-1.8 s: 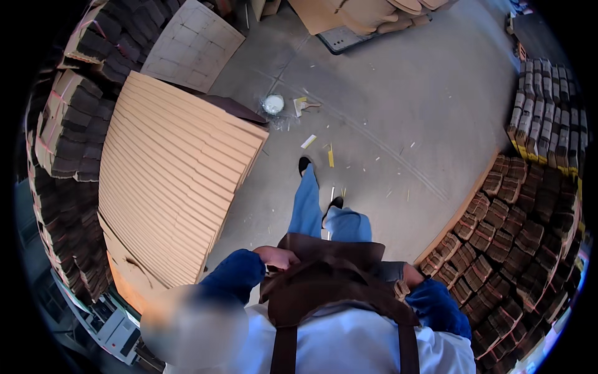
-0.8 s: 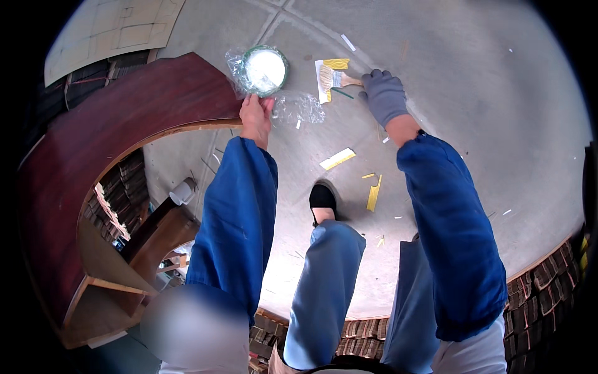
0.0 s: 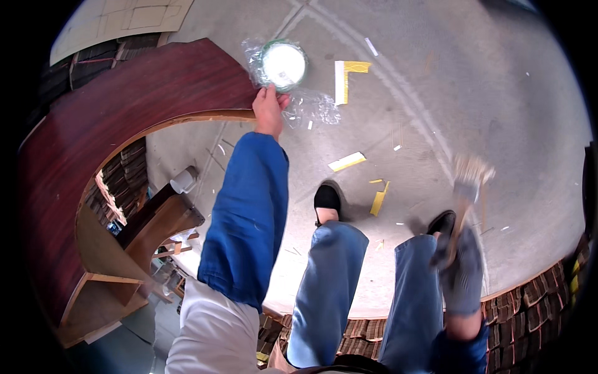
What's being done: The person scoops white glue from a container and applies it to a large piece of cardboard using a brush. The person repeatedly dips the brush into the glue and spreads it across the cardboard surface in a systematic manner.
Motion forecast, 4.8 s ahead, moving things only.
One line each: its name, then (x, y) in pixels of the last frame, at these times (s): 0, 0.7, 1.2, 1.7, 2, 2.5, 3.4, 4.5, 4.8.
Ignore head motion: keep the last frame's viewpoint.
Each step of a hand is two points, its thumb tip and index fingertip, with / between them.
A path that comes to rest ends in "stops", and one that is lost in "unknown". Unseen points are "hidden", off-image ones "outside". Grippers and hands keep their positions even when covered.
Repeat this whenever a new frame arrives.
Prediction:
wooden-handled paint brush: (464, 196) (471, 228) (485, 226) (476, 223) (470, 228) hidden hidden (91, 329) (94, 296)
green glue bowl with plastic wrap: (282, 65) (282, 65) (282, 65) (283, 66) (324, 97) (396, 352) (164, 367) (105, 283) (105, 287)
left hand: (268, 84)/(277, 86) (437, 230)/(438, 224) (311, 113)/(307, 117) (271, 84)/(276, 82) (309, 118)/(311, 121) (365, 335)/(363, 324) (171, 357)/(173, 355) (116, 278)/(118, 277) (115, 283)/(117, 279)
right hand: (466, 232)/(454, 228) (451, 253)/(457, 251) (466, 251)/(465, 252) (461, 252)/(461, 251) (459, 245)/(456, 243) unknown

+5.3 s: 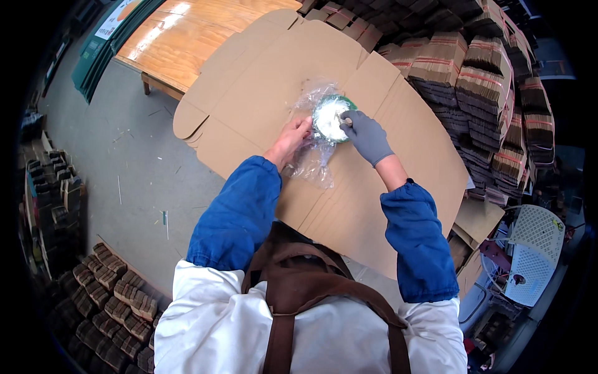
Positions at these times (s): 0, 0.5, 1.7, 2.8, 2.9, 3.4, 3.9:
wooden-handled paint brush: (342, 121) (356, 122) (360, 127) (384, 103) (385, 104) (472, 216) (456, 237)
left hand: (310, 119)/(314, 125) (307, 117)/(313, 126) (285, 111)/(286, 113) (298, 53)/(310, 49) (280, 57)/(294, 51) (414, 207)/(419, 199) (408, 220)/(417, 209)
right hand: (343, 124)/(347, 117) (366, 118)/(367, 116) (382, 131)/(374, 127) (394, 117)/(385, 113) (398, 119)/(389, 115) (472, 226)/(471, 223) (462, 245)/(459, 244)

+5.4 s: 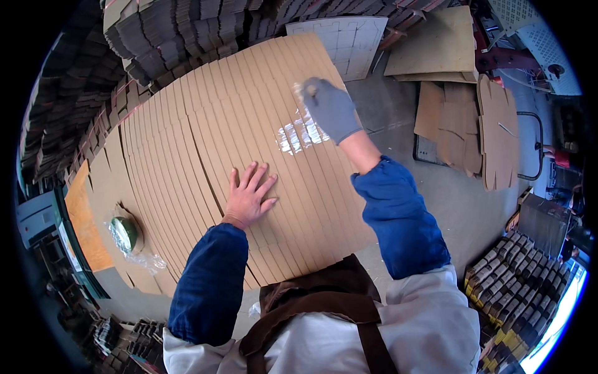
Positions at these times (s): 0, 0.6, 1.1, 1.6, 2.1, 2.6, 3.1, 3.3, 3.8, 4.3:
wooden-handled paint brush: (304, 93) (354, 94) (348, 162) (352, 141) (335, 114) (371, 173) (382, 177) (359, 186) (380, 195) (335, 197)
right hand: (305, 90)/(310, 89) (344, 95)/(344, 94) (360, 156)/(363, 156) (345, 158)/(347, 154) (334, 126)/(334, 123) (388, 176)/(384, 169) (376, 201)/(375, 188) (347, 211)/(340, 198) (399, 198)/(397, 194) (343, 191)/(342, 188)

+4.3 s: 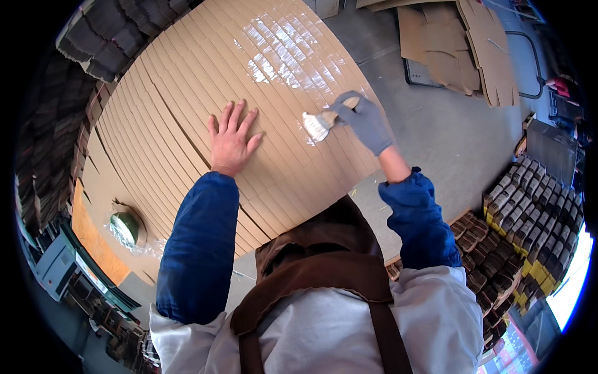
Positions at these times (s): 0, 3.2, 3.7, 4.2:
wooden-handled paint brush: (327, 119) (122, 185) (113, 190) (118, 81)
right hand: (334, 109)/(333, 108) (108, 169)/(120, 176) (104, 175)/(113, 185) (109, 49)/(106, 86)

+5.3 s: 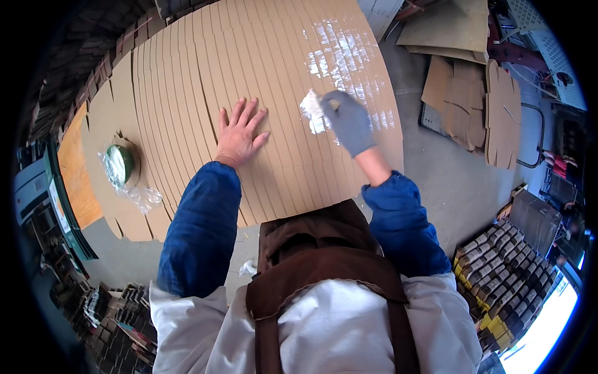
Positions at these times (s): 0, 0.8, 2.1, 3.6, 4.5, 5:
wooden-handled paint brush: (320, 109) (312, 130) (415, 135) (376, 49) (374, 22) (305, 69)
right hand: (333, 102)/(334, 99) (323, 146)/(319, 139) (406, 149)/(406, 142) (367, 56)/(367, 53) (365, 19)/(368, 19) (321, 72)/(319, 65)

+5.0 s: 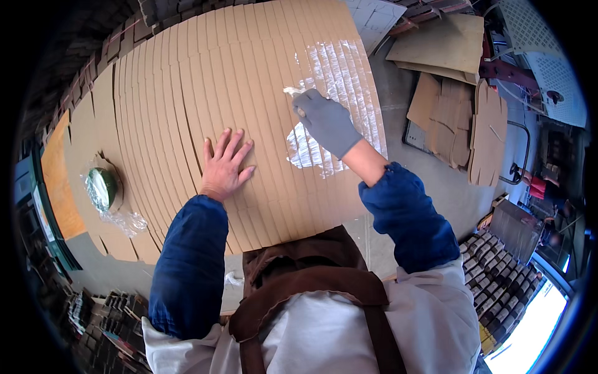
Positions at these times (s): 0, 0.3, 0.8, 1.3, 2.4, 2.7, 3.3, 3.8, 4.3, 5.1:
wooden-handled paint brush: (297, 96) (298, 106) (334, 110) (326, 142) (359, 173) (369, 174) (380, 171) (410, 166) (410, 158) (399, 111)
right hand: (314, 100)/(312, 92) (312, 108)/(310, 102) (330, 125)/(329, 119) (340, 153)/(339, 148) (352, 187)/(353, 181) (353, 191)/(355, 187) (367, 189)/(368, 183) (401, 177)/(402, 171) (400, 170)/(402, 163) (394, 112)/(395, 112)

